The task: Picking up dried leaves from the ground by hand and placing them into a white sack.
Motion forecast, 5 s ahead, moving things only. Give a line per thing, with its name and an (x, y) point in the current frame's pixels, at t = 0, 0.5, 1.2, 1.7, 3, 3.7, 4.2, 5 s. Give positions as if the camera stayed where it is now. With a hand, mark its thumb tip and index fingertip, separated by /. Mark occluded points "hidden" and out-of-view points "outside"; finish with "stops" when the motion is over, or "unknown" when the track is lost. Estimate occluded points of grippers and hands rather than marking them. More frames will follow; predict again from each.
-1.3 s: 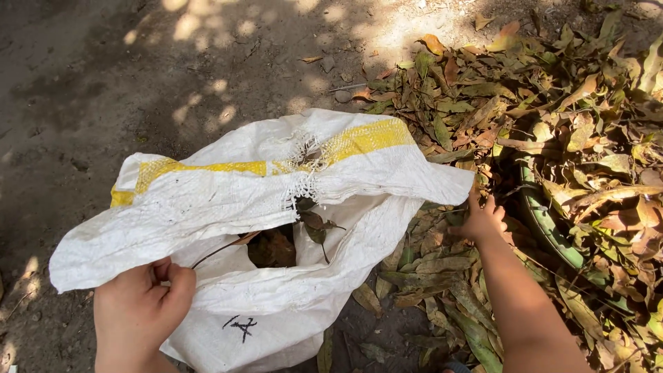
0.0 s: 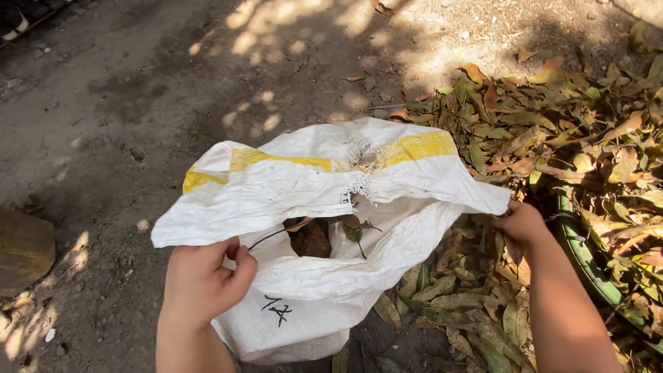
white woven sack with yellow stripe: (326, 228) (320, 238) (318, 246) (337, 244) (332, 206) (367, 215) (346, 217) (369, 199)
first handful of dried leaves: (508, 226) (546, 186) (541, 132) (359, 243) (344, 178) (350, 213) stops
left hand: (246, 252)/(243, 237) (259, 268)/(260, 250) (288, 257)/(292, 239) (291, 246)/(284, 241) (259, 190)/(214, 154) (306, 224)/(273, 161) (329, 265)/(320, 192) (318, 235)/(300, 192)
right hand: (487, 225)/(490, 212) (547, 178)/(551, 172) (558, 185)/(569, 179) (388, 262)/(381, 255) (345, 164)/(329, 154) (363, 195)/(361, 176) (426, 165)/(432, 126) (489, 213)/(512, 181)

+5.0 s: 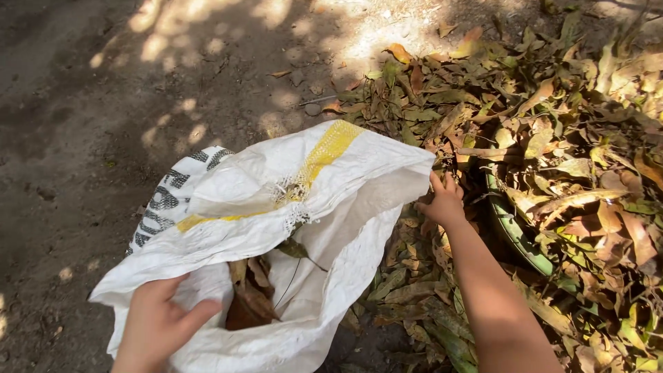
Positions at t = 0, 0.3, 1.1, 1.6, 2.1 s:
white woven sack with yellow stripe: (275, 243) (269, 259) (275, 248) (270, 243) (272, 237)
second handful of dried leaves: hidden hidden (431, 223) (440, 189) (465, 171)
left hand: (220, 302)/(201, 257) (169, 333)/(155, 267) (213, 315)/(172, 240) (216, 309)/(175, 227) (246, 256)/(199, 196)
right hand: (417, 208)/(430, 172) (407, 212)/(422, 183) (420, 204)/(431, 190) (439, 190)/(439, 180) (457, 171)/(450, 160)

